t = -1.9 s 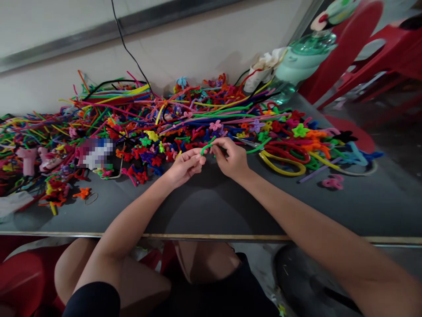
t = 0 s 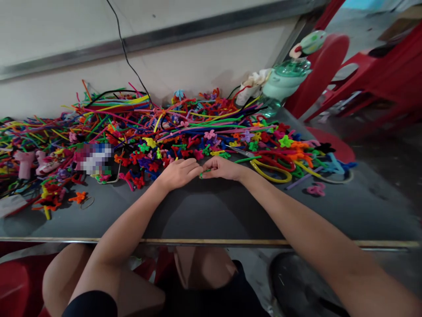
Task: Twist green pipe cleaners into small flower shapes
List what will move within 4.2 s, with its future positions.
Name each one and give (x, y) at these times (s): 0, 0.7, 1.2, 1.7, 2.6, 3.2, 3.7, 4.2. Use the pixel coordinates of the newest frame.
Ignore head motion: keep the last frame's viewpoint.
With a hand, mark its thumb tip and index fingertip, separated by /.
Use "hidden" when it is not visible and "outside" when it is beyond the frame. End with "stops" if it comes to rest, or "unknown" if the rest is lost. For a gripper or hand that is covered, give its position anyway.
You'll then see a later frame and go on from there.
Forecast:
green pipe cleaner: (202, 173) (196, 164) (197, 161) (202, 156) (201, 173) (196, 165) (200, 171) (196, 166)
left hand: (197, 171)/(200, 171) (191, 163)/(192, 162) (192, 163)/(198, 158) (192, 159)/(199, 152) (197, 171)/(201, 169) (194, 162)/(196, 163) (196, 171)/(197, 170) (193, 166)/(187, 172)
right hand: (200, 179)/(201, 178) (194, 166)/(196, 167) (195, 163)/(195, 164) (203, 161)/(203, 165) (202, 173)/(204, 178) (197, 167)/(196, 169) (200, 173)/(200, 175) (196, 170)/(194, 172)

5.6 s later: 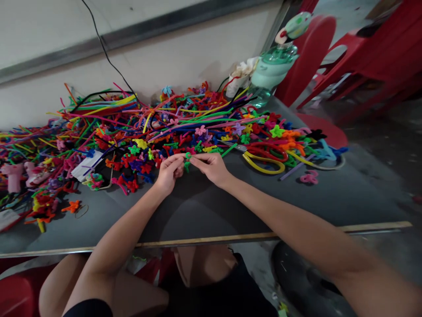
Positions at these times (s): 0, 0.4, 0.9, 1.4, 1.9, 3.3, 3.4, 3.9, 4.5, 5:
left hand: (184, 156)/(187, 157) (186, 158)/(188, 151) (187, 160)/(189, 157) (187, 162)/(192, 160) (185, 161)/(186, 154) (179, 154)/(179, 159) (177, 153)/(178, 158) (178, 154)/(179, 157) (187, 161)/(188, 164) (188, 160)/(186, 166)
right hand: (189, 158)/(185, 161) (190, 157)/(187, 159) (189, 160)/(187, 164) (190, 162)/(188, 164) (189, 161)/(187, 165) (192, 163)/(183, 160) (193, 162)/(185, 159) (204, 148)/(199, 145) (197, 156)/(191, 152) (192, 164)/(188, 162)

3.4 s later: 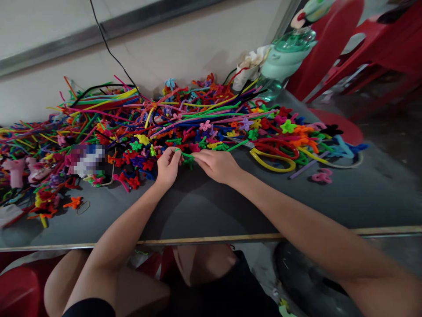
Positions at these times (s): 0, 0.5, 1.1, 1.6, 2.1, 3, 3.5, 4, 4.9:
green pipe cleaner: (187, 156) (194, 146) (194, 151) (192, 153) (194, 157) (191, 163) (190, 162) (193, 157) (192, 157)
left hand: (180, 150)/(181, 155) (181, 151)/(182, 154) (190, 158)/(191, 161) (191, 157)/(189, 163) (196, 158)/(192, 164) (189, 160)/(190, 161) (193, 161)/(191, 161) (189, 158)/(191, 164) (189, 157)/(191, 163)
right hand: (196, 159)/(188, 156) (208, 144)/(203, 141) (201, 153)/(194, 148) (195, 161)/(191, 159) (198, 159)/(196, 164) (194, 165)/(190, 162) (196, 160)/(192, 162) (195, 158)/(194, 161) (193, 157)/(192, 157)

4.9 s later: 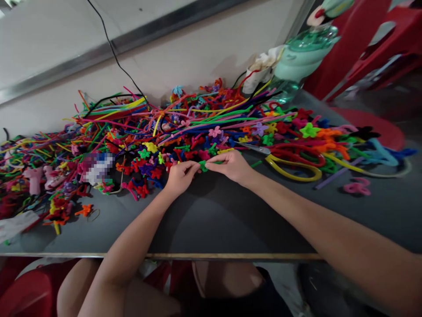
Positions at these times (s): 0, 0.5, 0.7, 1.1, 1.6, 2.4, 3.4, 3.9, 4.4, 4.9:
green pipe cleaner: (203, 166) (204, 168) (205, 166) (209, 171) (205, 167) (211, 176) (204, 165) (206, 161) (205, 165) (202, 161)
left hand: (200, 165)/(202, 172) (200, 165)/(201, 173) (200, 165)/(204, 165) (199, 176)/(208, 172) (204, 170)/(203, 176) (204, 179)/(210, 179) (203, 163)/(202, 171) (186, 157)/(190, 152) (205, 169)/(204, 158) (203, 166)/(198, 156)
right hand: (205, 166)/(203, 166) (205, 167)/(205, 166) (207, 167)/(207, 165) (207, 173)/(207, 173) (209, 170)/(206, 172) (212, 176)/(212, 177) (206, 165)/(205, 165) (207, 161)/(207, 161) (206, 164)/(209, 165) (204, 162)/(205, 163)

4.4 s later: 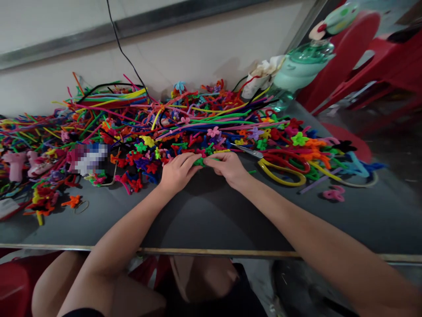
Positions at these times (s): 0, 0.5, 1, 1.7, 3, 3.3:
left hand: (200, 166)/(200, 155) (198, 163)/(194, 153) (195, 160)/(194, 160) (197, 161)/(196, 167) (194, 154)/(196, 155) (195, 155)/(196, 161)

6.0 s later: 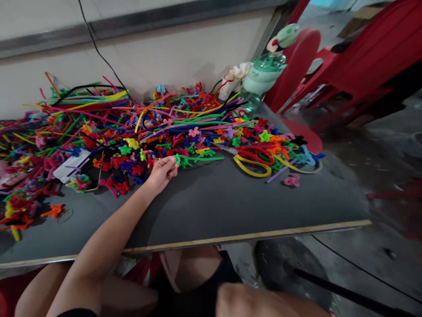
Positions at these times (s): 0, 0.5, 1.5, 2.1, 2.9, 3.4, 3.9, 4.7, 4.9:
green pipe cleaner: (180, 160) (177, 159) (176, 160) (172, 159) (174, 159) (174, 161) (179, 166) (181, 164) (183, 161)
scissors with red and yellow handles: (248, 158) (248, 158) hidden (197, 164) (200, 161) (234, 124) (226, 139) stops
left hand: (175, 156)/(172, 165) (175, 156)/(172, 163) (174, 155)/(172, 164) (171, 154)/(169, 163) (173, 155)/(171, 163) (172, 154)/(171, 162) (180, 161)/(178, 169) (180, 165)/(181, 165) (181, 165)/(180, 167)

